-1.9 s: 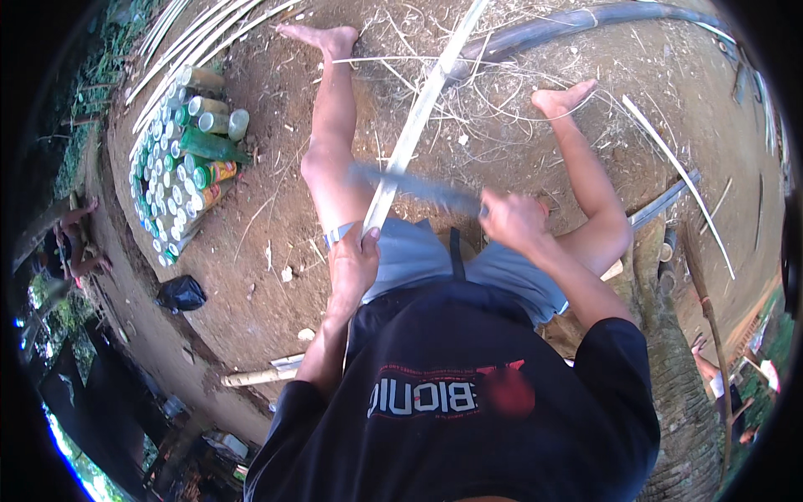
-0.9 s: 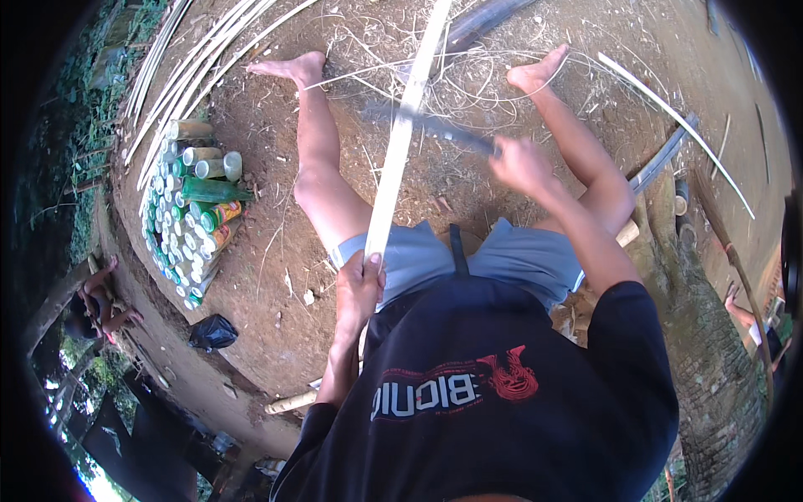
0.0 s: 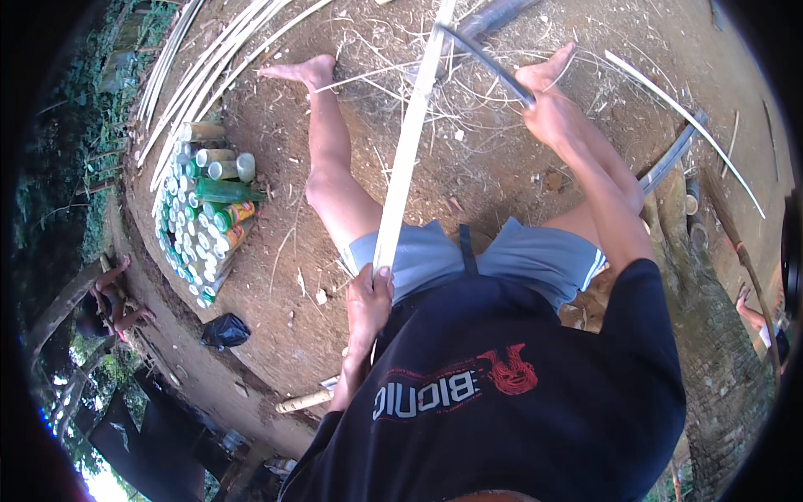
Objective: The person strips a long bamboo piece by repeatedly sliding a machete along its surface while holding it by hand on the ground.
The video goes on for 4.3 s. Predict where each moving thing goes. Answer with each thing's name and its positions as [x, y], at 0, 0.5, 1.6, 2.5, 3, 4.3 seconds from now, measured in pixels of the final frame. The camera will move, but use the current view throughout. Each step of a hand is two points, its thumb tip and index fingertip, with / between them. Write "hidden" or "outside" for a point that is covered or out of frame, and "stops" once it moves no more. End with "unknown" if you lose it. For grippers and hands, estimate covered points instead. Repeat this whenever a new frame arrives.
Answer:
machete with orange handle: [498, 72] [454, 150] [475, 83] [514, 11] [457, 78] [455, 115]
long split bamboo strip: [406, 151] [410, 161] [406, 136] [405, 102] [389, 134] [383, 146]
left hand: [383, 267]/[387, 282] [387, 257]/[396, 272] [365, 294]/[369, 314] [340, 331]/[346, 351] [350, 307]/[356, 325] [332, 272]/[322, 266]
right hand: [519, 121]/[521, 115] [498, 180]/[500, 173] [509, 119]/[511, 116] [528, 52]/[531, 50] [491, 115]/[494, 109] [483, 148]/[491, 147]

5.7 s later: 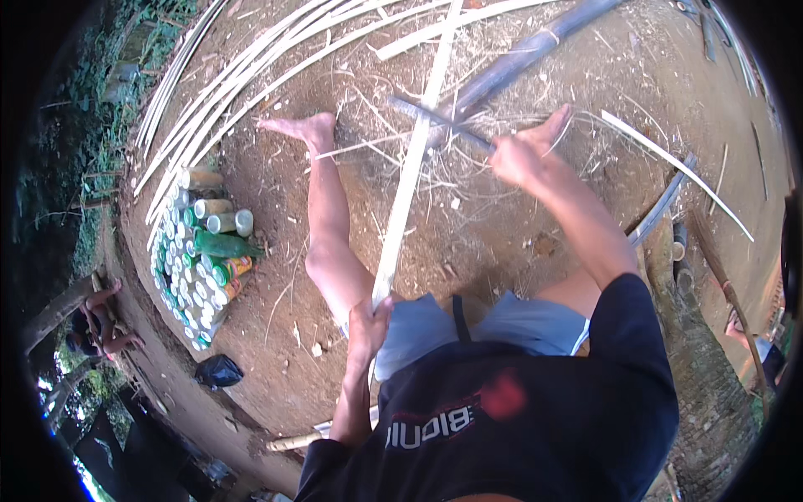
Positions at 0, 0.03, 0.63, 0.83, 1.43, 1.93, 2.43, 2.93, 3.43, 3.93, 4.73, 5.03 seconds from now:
machete with orange handle: [459, 129] [451, 148] [452, 118] [520, 61] [504, 223] [443, 247] [462, 202] [475, 171] [465, 152] [439, 222] [447, 113] [447, 83]
long split bamboo strip: [409, 176] [410, 173] [408, 165] [415, 172] [404, 183] [408, 213] [406, 237] [409, 225] [388, 199] [391, 210] [393, 189] [398, 178]
left hand: [388, 300]/[388, 312] [387, 301]/[387, 312] [373, 346]/[372, 357] [370, 365]/[370, 375] [377, 228]/[367, 222] [387, 261]/[394, 277] [377, 313]/[385, 329] [363, 343]/[369, 359] [340, 381]/[347, 398] [339, 386]/[344, 405] [331, 402]/[336, 419] [323, 411]/[329, 429]
right hand: [497, 170]/[497, 161] [496, 173]/[494, 163] [499, 123]/[499, 123] [524, 96]/[527, 99] [485, 252]/[495, 259] [493, 253]/[497, 247] [500, 247]/[500, 239] [511, 209]/[512, 200] [510, 190]/[513, 181] [494, 208]/[494, 201] [489, 144]/[483, 126] [489, 117]/[489, 108]

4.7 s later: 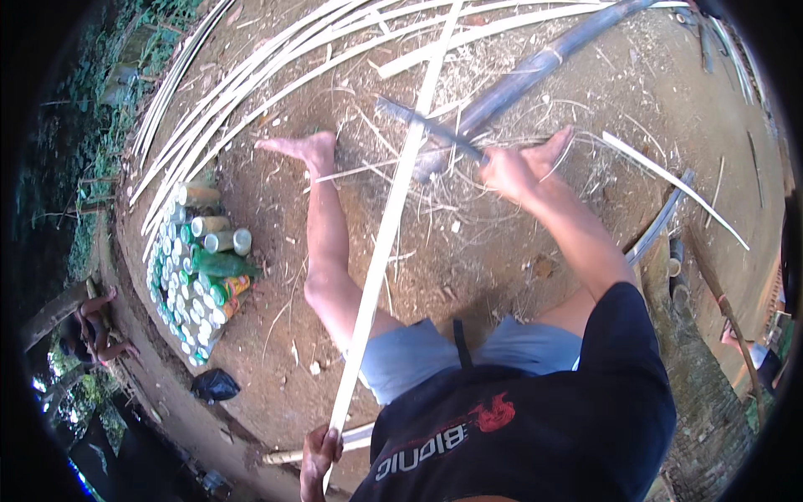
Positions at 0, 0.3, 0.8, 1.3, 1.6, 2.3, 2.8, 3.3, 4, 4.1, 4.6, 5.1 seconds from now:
machete with orange handle: [448, 136] [448, 104] [517, 117] [409, 321] [422, 307] [450, 180] [444, 157] [432, 161] [437, 139] [443, 150] [477, 220] [456, 249]
long split bamboo strip: [393, 213] [397, 201] [377, 236] [378, 269] [388, 273] [390, 270] [391, 243] [393, 230] [398, 225] [393, 237] [364, 296] [385, 296]
left hand: [335, 426]/[340, 442] [327, 434]/[333, 451] [342, 402]/[343, 413] [362, 387]/[365, 395] [368, 396]/[371, 404] [368, 414]/[371, 425] [360, 427]/[364, 439] [354, 435]/[361, 447] [352, 440]/[358, 451] [345, 442]/[350, 452] [352, 403]/[345, 399] [376, 396]/[364, 394]
right hand: [490, 169]/[484, 149] [489, 139]/[489, 129] [520, 155]/[527, 157] [464, 304]/[460, 292] [476, 277]/[471, 269] [495, 212]/[495, 207] [492, 170]/[487, 161] [487, 124]/[483, 121] [498, 125]/[496, 117] [531, 86]/[534, 90] [486, 259]/[499, 264] [468, 291]/[482, 293]

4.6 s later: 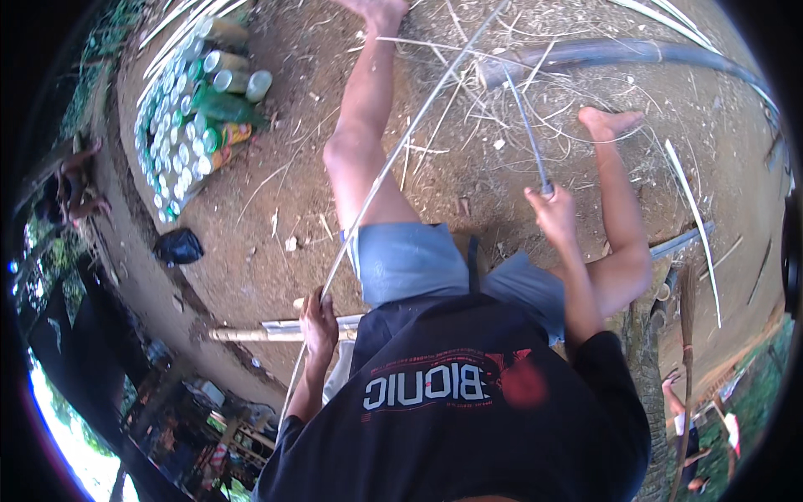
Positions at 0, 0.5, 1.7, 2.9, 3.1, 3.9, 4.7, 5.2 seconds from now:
machete with orange handle: [534, 148] [502, 166] [481, 146] [478, 130] [471, 124] [460, 132] [474, 135] [507, 134]
long split bamboo strip: [380, 179] [404, 187] [403, 175] [418, 164] [460, 114] [429, 134] [434, 142] [433, 160]
left hand: [329, 297]/[322, 291] [357, 295]/[343, 290] [346, 312]/[355, 316] [370, 206]/[365, 186] [441, 99]/[430, 82] [359, 140]/[353, 126] [429, 167]/[435, 179] [415, 199]/[413, 220]
right hand: [529, 190]/[539, 201] [498, 214]/[509, 221] [515, 198]/[518, 191] [496, 178]/[495, 172] [483, 178]/[484, 172] [474, 177]/[476, 172] [491, 186]/[500, 177] [538, 187]/[538, 175]

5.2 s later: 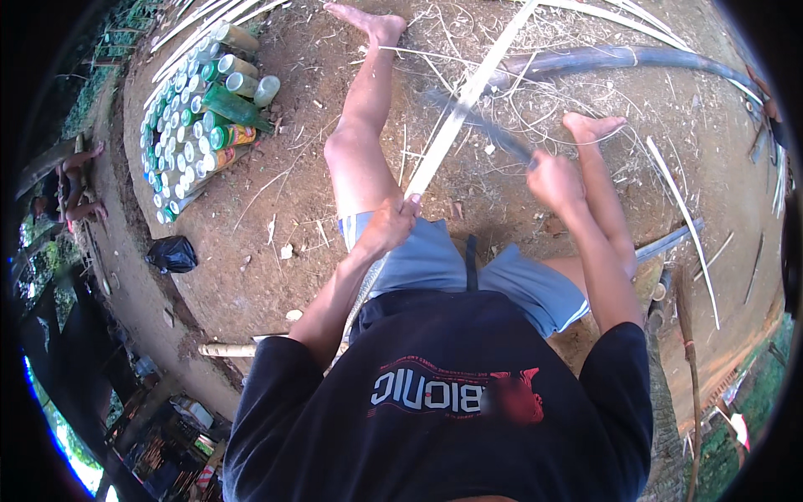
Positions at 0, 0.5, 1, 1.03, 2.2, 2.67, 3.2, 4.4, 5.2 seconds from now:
machete with orange handle: [498, 136] [469, 171] [470, 136] [462, 153] [465, 175] [533, 101] [512, 89] [522, 104] [568, 91]
long split bamboo strip: [433, 158] [446, 142] [434, 149] [435, 146] [435, 150] [430, 155] [411, 138] [454, 131] [452, 140]
left hand: [416, 194]/[415, 215] [404, 228]/[401, 248] [378, 267]/[375, 291] [377, 268]/[374, 294] [363, 284]/[362, 310] [355, 289]/[353, 314] [334, 272]/[339, 299] [387, 223]/[390, 247] [353, 275]/[353, 302]
right hand: [529, 182]/[529, 172] [532, 176]/[526, 166] [534, 158]/[527, 150] [531, 161]/[525, 152] [528, 181]/[524, 170] [566, 139]/[566, 133] [538, 132]/[539, 130] [550, 148]/[547, 141] [567, 126]/[571, 128]

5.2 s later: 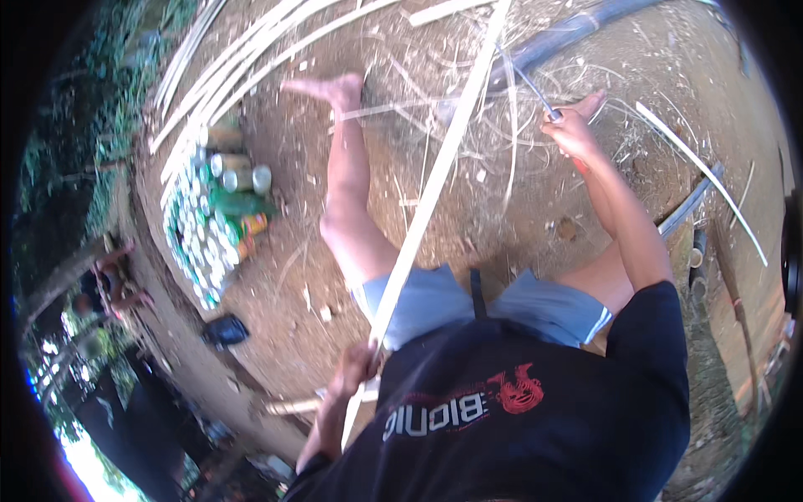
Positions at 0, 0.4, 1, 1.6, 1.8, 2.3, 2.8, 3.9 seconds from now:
machete with orange handle: [536, 92] [511, 204] [501, 215] [449, 165] [483, 169] [534, 143] [473, 203] [519, 96]
long split bamboo strip: [433, 188] [408, 204] [379, 229] [443, 147] [472, 168] [436, 188] [426, 214] [429, 202]
left hand: [372, 337]/[378, 359] [392, 210]/[419, 229] [380, 274]/[392, 283] [418, 241]/[428, 256] [390, 289]/[411, 291] [409, 250]/[416, 262] [405, 253]/[414, 270] [368, 372]/[375, 388]
right hand: [546, 131]/[551, 131] [493, 238]/[506, 248] [497, 260]/[511, 267] [436, 186]/[433, 192] [459, 181]/[457, 187] [501, 167]/[499, 174] [492, 248]/[502, 242] [533, 127]/[538, 127]

